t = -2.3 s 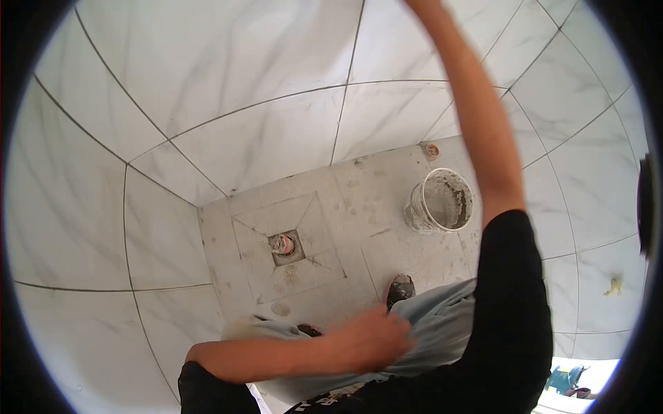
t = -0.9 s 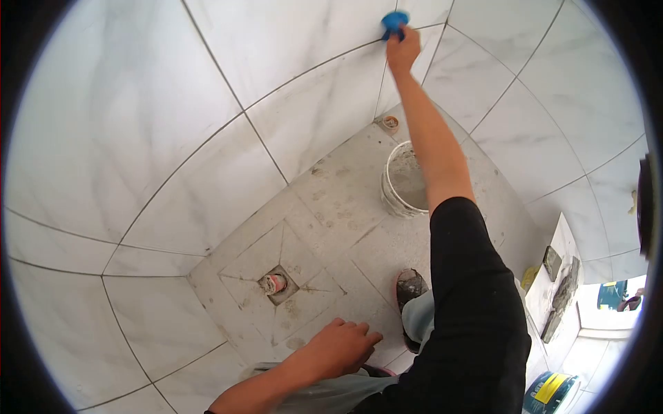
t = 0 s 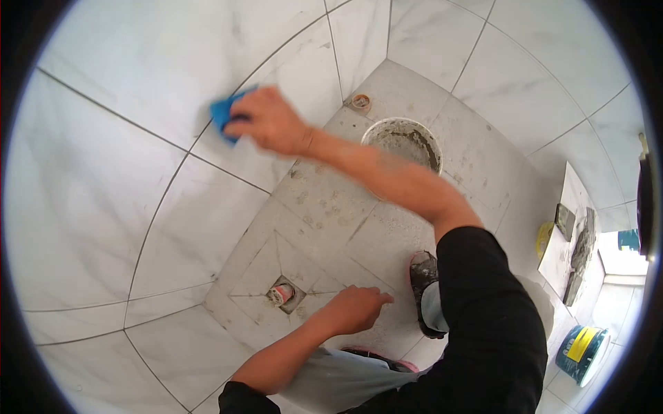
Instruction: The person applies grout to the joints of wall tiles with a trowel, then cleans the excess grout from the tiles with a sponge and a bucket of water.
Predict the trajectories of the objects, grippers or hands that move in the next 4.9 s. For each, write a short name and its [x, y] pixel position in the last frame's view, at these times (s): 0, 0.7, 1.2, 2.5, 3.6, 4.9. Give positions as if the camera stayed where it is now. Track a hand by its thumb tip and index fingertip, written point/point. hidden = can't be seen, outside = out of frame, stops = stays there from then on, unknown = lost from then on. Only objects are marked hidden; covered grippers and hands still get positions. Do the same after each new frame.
blue sponge: [231, 114] [329, 22] [177, 203] [138, 302] [112, 318] [116, 286]
left hand: [375, 309]/[389, 302] [362, 315]/[377, 303] [366, 340]/[386, 326] [393, 375]/[403, 359] [380, 374]/[377, 364] [374, 373]/[373, 366]
right hand: [253, 120]/[236, 121] [325, 23]/[337, 16] [198, 200]/[183, 204] [148, 304]/[140, 298] [133, 310]/[121, 321] [141, 287]/[137, 288]

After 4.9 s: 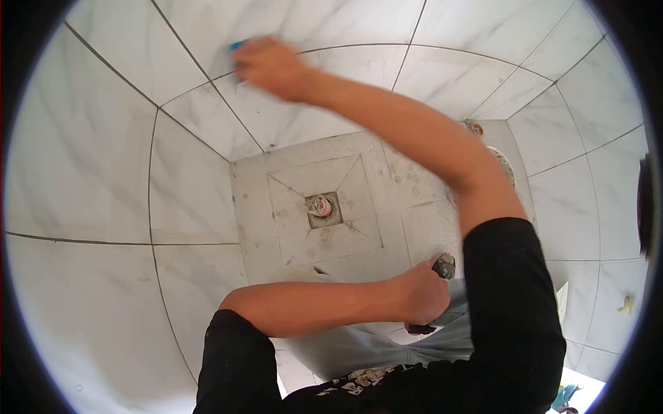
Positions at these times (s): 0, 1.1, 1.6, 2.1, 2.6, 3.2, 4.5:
blue sponge: [238, 50] [227, 71] [248, 147] [194, 111] [242, 158] [251, 168] [334, 148]
left hand: [416, 313]/[418, 305] [405, 328]/[413, 323] [400, 328]/[401, 319] [397, 325]/[397, 314] [387, 317]/[382, 310] [388, 321]/[392, 311] [388, 330]/[386, 323]
right hand: [265, 76]/[257, 73] [232, 85]/[228, 62] [257, 149]/[250, 144] [206, 119]/[191, 105] [247, 159]/[242, 155] [259, 167]/[256, 164] [335, 143]/[331, 145]

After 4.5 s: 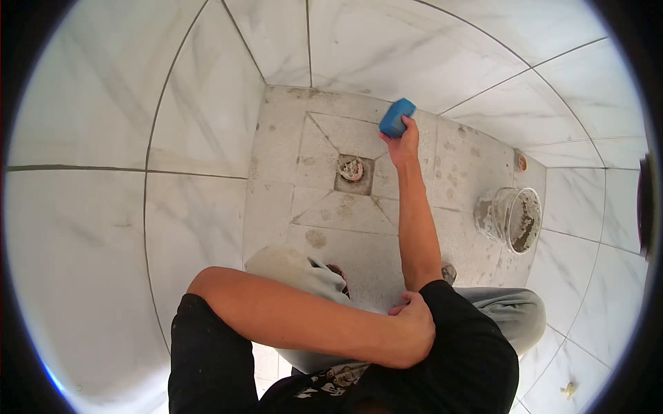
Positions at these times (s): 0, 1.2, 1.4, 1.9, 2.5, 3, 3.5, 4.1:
blue sponge: [397, 118] [291, 97] [307, 87] outside [339, 95] [397, 47] [461, 37] [319, 75]
left hand: [402, 341]/[399, 330] [472, 284]/[464, 275] [469, 290]/[464, 279] [490, 298]/[491, 293] [495, 320]/[495, 314] [496, 297]/[510, 294] [497, 293]/[509, 291] [497, 274]/[509, 274]
right hand: [402, 114]/[394, 113] [290, 94]/[287, 91] [314, 87]/[308, 81] outside [334, 87]/[342, 94] [402, 54]/[402, 45] [443, 45]/[459, 44] [328, 81]/[332, 68]

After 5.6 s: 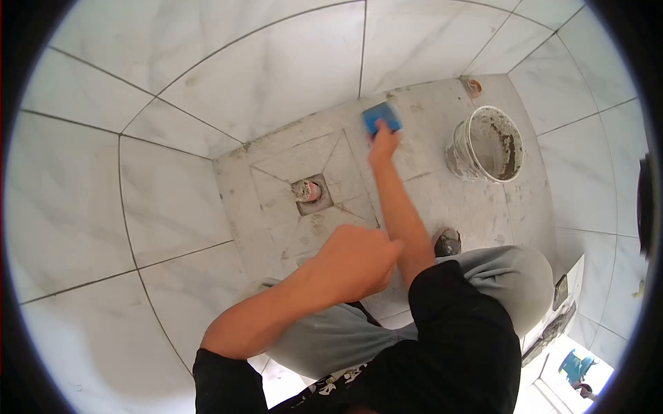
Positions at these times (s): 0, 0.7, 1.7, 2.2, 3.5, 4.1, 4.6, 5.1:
blue sponge: [380, 119] [335, 116] [327, 98] [366, 81] [390, 11] [356, 26] [383, 95] [471, 140]
left hand: [382, 260]/[389, 251] [399, 230]/[401, 226] [393, 244]/[399, 238] [389, 251]/[394, 244] [384, 258]/[390, 249] [388, 261]/[388, 254] [411, 280]/[411, 274] [394, 247]/[402, 241]
right hand: [377, 120]/[383, 119] [341, 117]/[343, 116] [325, 103]/[330, 96] [360, 76]/[365, 76] [375, 20]/[379, 16] [365, 47]/[365, 27] [394, 102]/[391, 86] [472, 153]/[475, 132]

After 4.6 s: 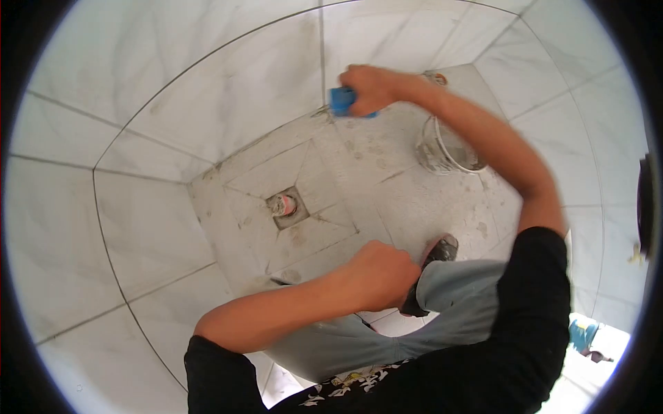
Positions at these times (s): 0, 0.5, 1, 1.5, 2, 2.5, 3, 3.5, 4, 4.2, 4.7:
blue sponge: [347, 101] [441, 134] [448, 129] [499, 161] [535, 175] [538, 118] [528, 50] [519, 19] [517, 21] [530, 12] [524, 18]
grout-stained white bucket: [451, 143] [451, 143] [451, 143] [499, 153] [534, 187] [530, 190] stops
left hand: [396, 284]/[395, 278] [375, 253]/[382, 245] [458, 143]/[434, 150] [498, 159]/[491, 163] [535, 196]/[521, 195] [519, 214]/[517, 212] [514, 204]/[510, 200] [472, 151]/[469, 155] [473, 153]/[471, 159] [476, 156]/[474, 162] [480, 158]/[478, 162]
right hand: [359, 108]/[355, 92] [443, 147]/[444, 126] [451, 137]/[451, 132] [495, 157]/[496, 156] [532, 178]/[533, 175] [546, 185]/[549, 183] [536, 47]/[529, 47] [518, 24]/[525, 19] [524, 23]/[525, 18] [527, 21]/[532, 14] [524, 20]/[526, 21]

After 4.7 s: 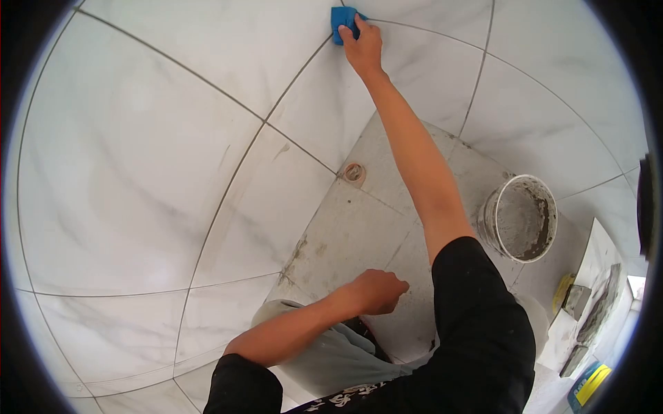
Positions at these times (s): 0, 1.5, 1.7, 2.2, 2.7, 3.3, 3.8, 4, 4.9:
blue sponge: [346, 24] [305, 88] [328, 55] [315, 102] [266, 142] [264, 178] [267, 204] [315, 128] [157, 300]
left hand: [391, 297]/[399, 292] [386, 315]/[392, 309] [383, 318]/[389, 311] [382, 326]/[386, 320] [375, 353]/[373, 350] [373, 379]/[369, 375] [373, 376]/[370, 372] [372, 382]/[366, 378] [351, 389]/[345, 381]
right hand: [345, 28]/[354, 21] [309, 93]/[315, 71] [322, 63]/[338, 49] [306, 106]/[320, 96] [262, 158]/[268, 131] [271, 192]/[271, 179] [289, 199]/[282, 193] [318, 140]/[321, 131] [180, 299]/[155, 288]

